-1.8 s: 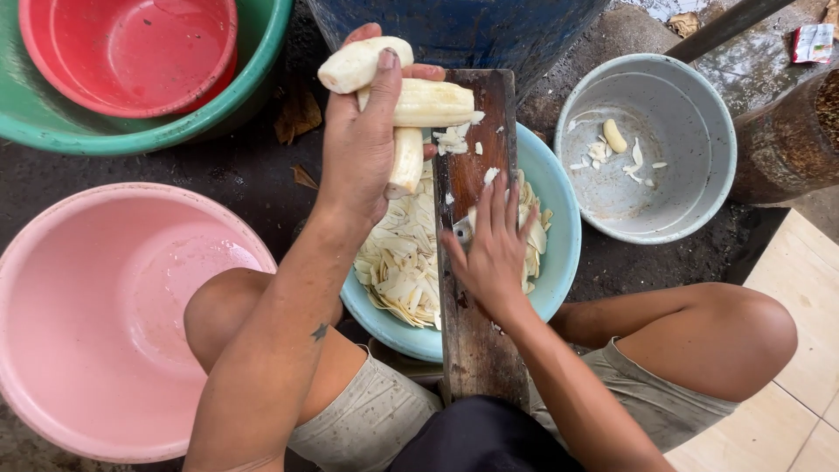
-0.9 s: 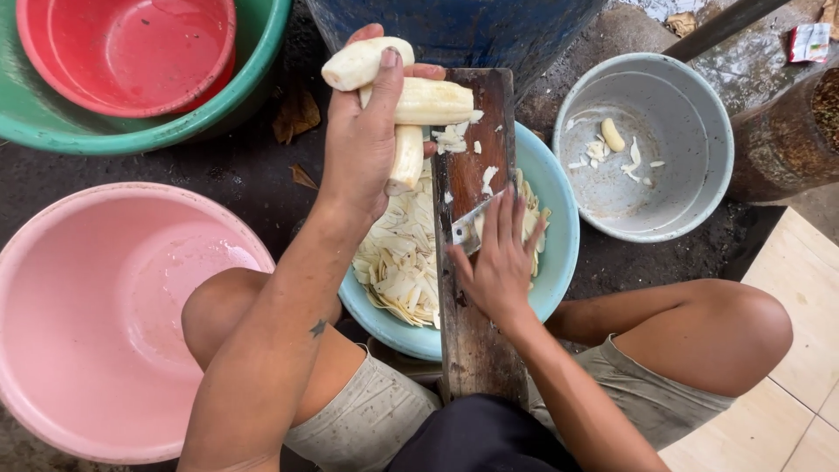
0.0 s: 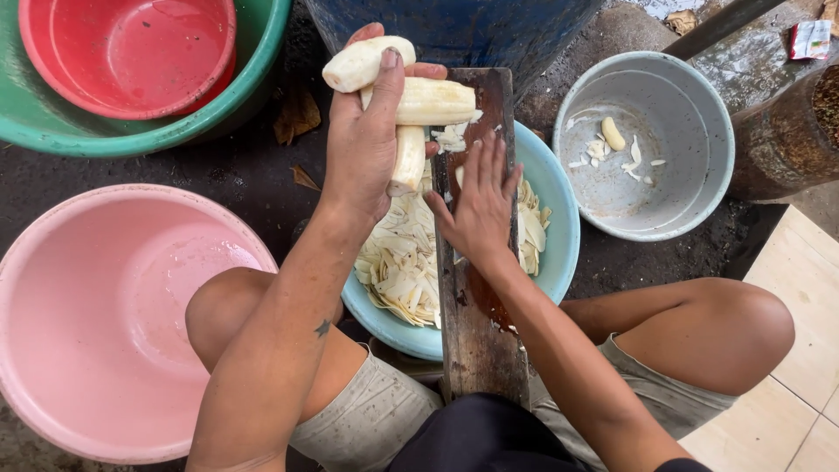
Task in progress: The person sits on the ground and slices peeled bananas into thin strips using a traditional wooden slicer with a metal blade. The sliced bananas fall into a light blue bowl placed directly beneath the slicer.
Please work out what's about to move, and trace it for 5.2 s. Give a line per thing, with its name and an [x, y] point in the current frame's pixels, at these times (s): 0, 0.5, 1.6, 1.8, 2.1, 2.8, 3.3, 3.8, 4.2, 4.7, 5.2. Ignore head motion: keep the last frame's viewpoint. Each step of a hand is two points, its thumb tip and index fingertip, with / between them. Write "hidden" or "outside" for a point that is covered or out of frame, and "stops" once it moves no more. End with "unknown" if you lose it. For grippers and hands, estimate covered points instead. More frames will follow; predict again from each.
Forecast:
peeled banana: [431, 102] [435, 106] [435, 102] [436, 103] [432, 105] [435, 104] [484, 136] [526, 182] [495, 261] [485, 236] [475, 211]
peeled banana: [367, 63] [368, 66] [369, 61] [373, 62] [366, 64] [370, 61] [442, 86] [384, 58] [394, 62] [376, 58] [380, 57]
peeled banana: [408, 157] [409, 163] [410, 158] [414, 157] [406, 159] [411, 159] [447, 183] [419, 144] [424, 151] [413, 145] [413, 145]
left hand: [392, 61]/[388, 35] [394, 60]/[389, 32] [392, 56]/[389, 30] [400, 59]/[394, 33] [391, 58]/[387, 31] [394, 56]/[393, 31] [473, 98]/[471, 60] [414, 60]/[405, 25] [423, 66]/[417, 29] [403, 59]/[400, 24] [405, 59]/[400, 20]
right hand: [429, 196]/[480, 145] [446, 238]/[492, 185] [454, 266]/[500, 214] [429, 201]/[479, 148] [454, 269]/[497, 216] [448, 245]/[483, 187] [514, 143]/[487, 124] [540, 164]/[548, 136] [459, 263]/[490, 219] [444, 257]/[486, 203] [433, 213]/[478, 159]

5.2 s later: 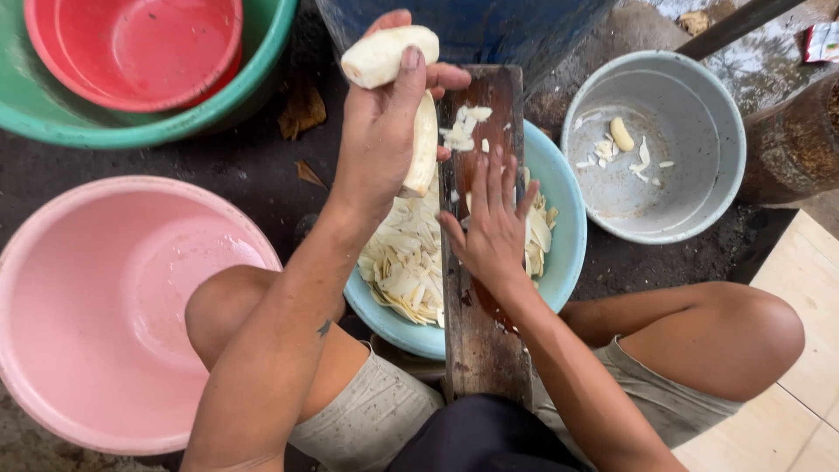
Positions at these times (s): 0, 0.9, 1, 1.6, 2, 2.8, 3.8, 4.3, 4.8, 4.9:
peeled banana: [482, 210] [477, 193] [477, 191] [476, 182] hidden hidden [494, 248] [484, 234] [490, 241] hidden
peeled banana: [388, 55] [393, 56] [395, 53] [398, 58] [382, 52] [392, 57] [389, 45] [405, 43] [406, 45] [399, 41]
peeled banana: [422, 146] [429, 149] [428, 146] [431, 148] [420, 145] [427, 148] [425, 140] [435, 135] stops
left hand: [415, 57]/[409, 16] [417, 56]/[416, 19] [422, 58]/[419, 20] [425, 61]/[421, 24] [404, 54]/[405, 16] [416, 57]/[416, 21] [411, 48]/[413, 11] [431, 47]/[427, 10] stops
right hand: [439, 212]/[485, 158] [447, 219]/[490, 168] [439, 188]/[482, 138] [431, 176]/[476, 125] [455, 261]/[499, 210] [432, 193]/[482, 141] [455, 257]/[498, 203] [455, 241]/[467, 175] [454, 240]/[495, 188] [444, 260]/[463, 198]

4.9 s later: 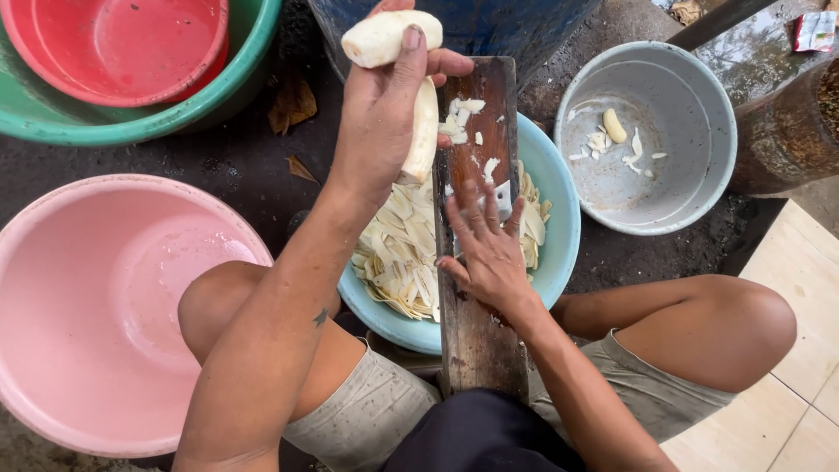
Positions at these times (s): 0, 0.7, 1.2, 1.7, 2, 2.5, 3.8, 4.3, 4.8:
peeled banana: [389, 38] [381, 42] [386, 35] [445, 82] [469, 133] hidden [471, 205] [465, 184] [464, 175]
peeled banana: [422, 131] [417, 134] [419, 129] [420, 162] [417, 200] [428, 151] [384, 65] [385, 60] [393, 60]
left hand: [418, 43]/[417, 7] [404, 40]/[407, 9] [413, 38]/[415, 5] [447, 62]/[455, 105] [493, 120]/[465, 167] [468, 152]/[453, 120] [394, 48]/[386, 17] [397, 49]/[379, 14] [409, 50]/[388, 17]
right hand: [437, 259]/[456, 196] [432, 224]/[462, 166] [423, 212]/[450, 153] [452, 170]/[479, 119] [543, 117]/[501, 73] [530, 170]/[519, 144] [435, 204]/[480, 154] [429, 180]/[475, 132] [425, 175]/[471, 124]

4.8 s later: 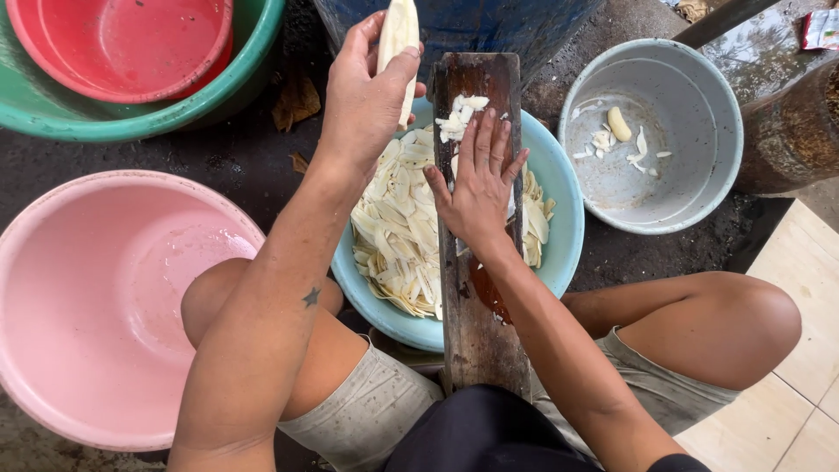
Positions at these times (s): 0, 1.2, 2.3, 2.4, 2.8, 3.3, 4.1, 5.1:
peeled banana: [400, 58] [403, 64] [409, 66] [404, 66] [443, 82] [528, 151] hidden hidden
left hand: [415, 47]/[395, 15] [419, 59]/[399, 20] [422, 55]/[404, 25] [420, 55]/[401, 24] [452, 82]/[442, 46] [498, 146]/[484, 130] [452, 82]/[435, 54] outside
right hand: [430, 172]/[477, 122] [430, 196]/[478, 141] [436, 201]/[479, 147] [437, 216]/[480, 160] [449, 212]/[482, 156] [548, 125]/[545, 95] [436, 195]/[485, 139] [515, 167]/[535, 122]

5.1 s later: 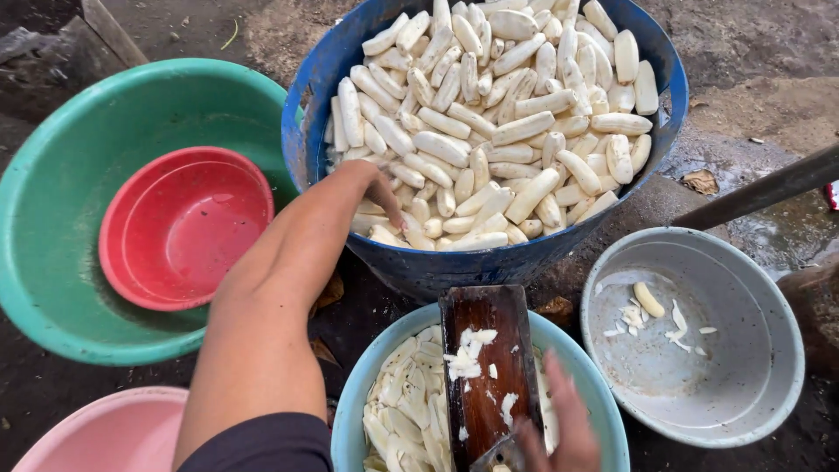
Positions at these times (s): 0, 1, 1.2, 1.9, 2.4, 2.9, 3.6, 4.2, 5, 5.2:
peeled banana: hidden outside outside outside outside outside outside [496, 441] [482, 392] outside
bunch of peeled bananas: [400, 203] [402, 150] [405, 126] [410, 137] [402, 127] [433, 144] [447, 341] [397, 438] [354, 432] [353, 439]
left hand: [407, 227]/[383, 187] [421, 153]/[405, 124] [420, 110]/[419, 101] [432, 112]/[427, 102] [415, 96]/[403, 83] [440, 112]/[435, 110] [416, 313]/[427, 302] [369, 412]/[385, 373] [312, 421]/[336, 362] [308, 423]/[333, 363]
right hand: [527, 415]/[545, 362] [431, 136]/[439, 153] [449, 88]/[437, 105] [466, 87]/[459, 111] [454, 204]/[459, 173] [510, 86]/[528, 65] [603, 411]/[589, 369] [430, 425]/[480, 375] [435, 427]/[487, 375] outside/[512, 467]

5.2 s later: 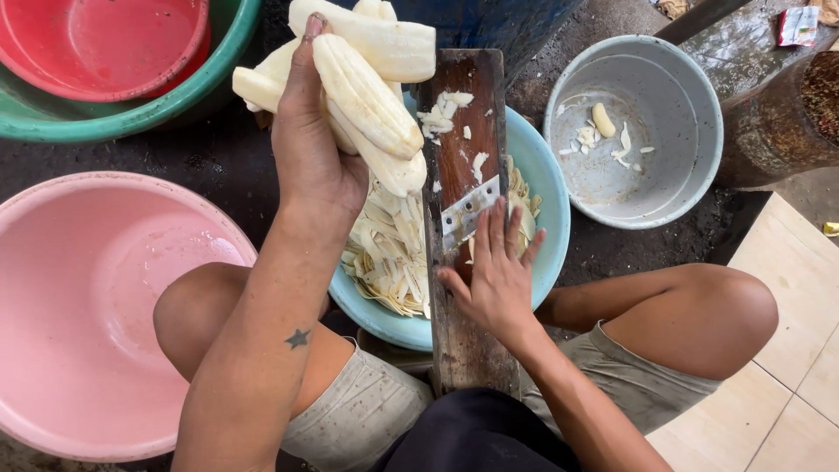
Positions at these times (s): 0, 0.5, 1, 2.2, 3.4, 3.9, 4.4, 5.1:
peeled banana: [485, 254] [467, 205] [454, 165] [464, 200] [475, 230] [466, 206] [459, 181] hidden
left hand: [311, 27]/[324, 15] [316, 29]/[332, 19] [322, 28]/[336, 22] [328, 33]/[344, 27] [321, 27]/[338, 19] [333, 30]/[342, 21] [337, 29]/[346, 22] [330, 26]/[339, 17]
right hand: [438, 259]/[486, 201] [423, 211]/[472, 154] [417, 182]/[458, 116] [426, 205]/[475, 151] [431, 238]/[480, 180] [425, 214]/[471, 155] [417, 193]/[468, 130] [435, 249]/[478, 190]

